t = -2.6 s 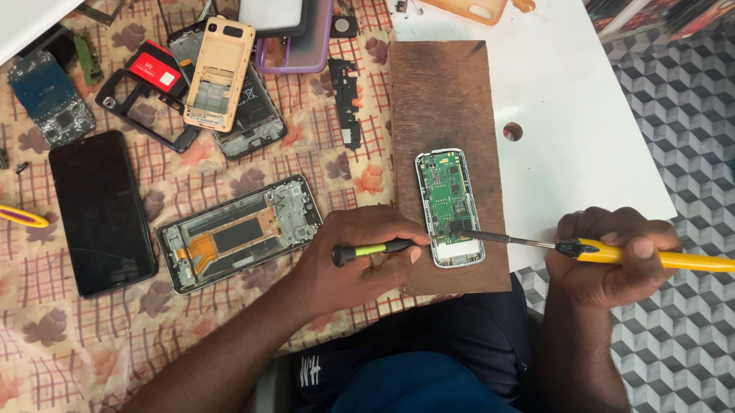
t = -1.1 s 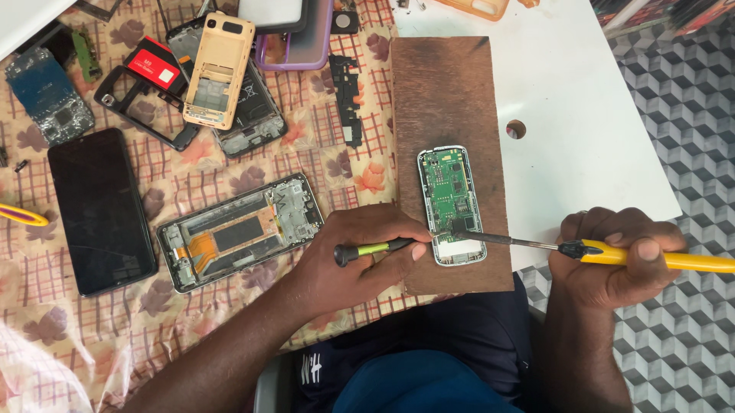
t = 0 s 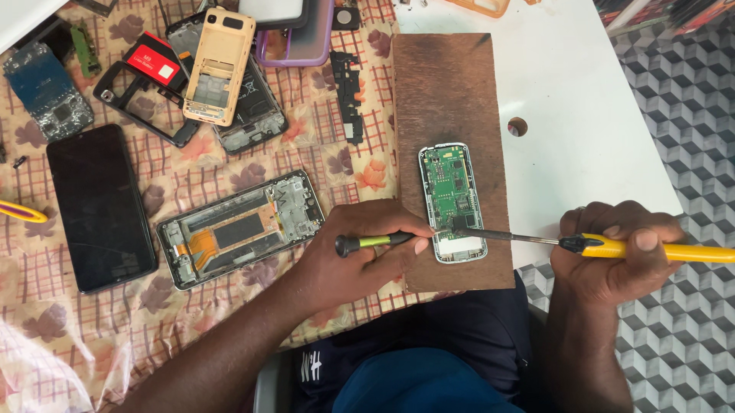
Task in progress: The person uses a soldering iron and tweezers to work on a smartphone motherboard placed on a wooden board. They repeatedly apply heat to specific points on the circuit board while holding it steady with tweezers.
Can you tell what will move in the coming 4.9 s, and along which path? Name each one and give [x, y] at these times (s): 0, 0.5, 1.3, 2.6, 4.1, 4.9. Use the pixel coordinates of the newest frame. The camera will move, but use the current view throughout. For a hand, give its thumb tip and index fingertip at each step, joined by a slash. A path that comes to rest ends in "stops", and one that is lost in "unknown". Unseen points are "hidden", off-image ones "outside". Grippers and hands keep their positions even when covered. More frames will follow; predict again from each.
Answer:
yellow soldering iron: [602, 247] [608, 248] [608, 248] [603, 265] [612, 234] [612, 235]
green and black precision screwdriver: [388, 240] [391, 244] [394, 252] [376, 225] [393, 236] [394, 236]
left hand: [418, 251]/[422, 237] [425, 257]/[432, 245] [428, 262]/[433, 247] [414, 231]/[418, 216] [430, 244]/[433, 218] [430, 244]/[435, 221]
right hand: [644, 232]/[627, 241] [656, 240]/[637, 242] [651, 233]/[625, 238] [659, 259]/[622, 253] [669, 224]/[636, 224] [665, 220]/[634, 229]

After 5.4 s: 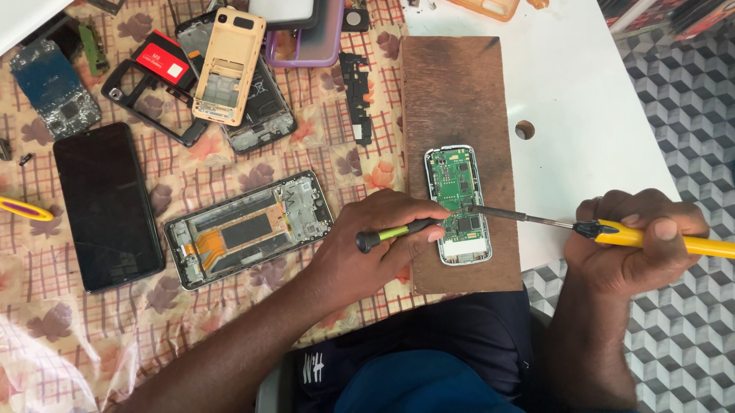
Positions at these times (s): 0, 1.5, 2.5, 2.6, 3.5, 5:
left hand: [440, 240]/[444, 214] [430, 226]/[434, 200] [438, 232]/[445, 205] stops

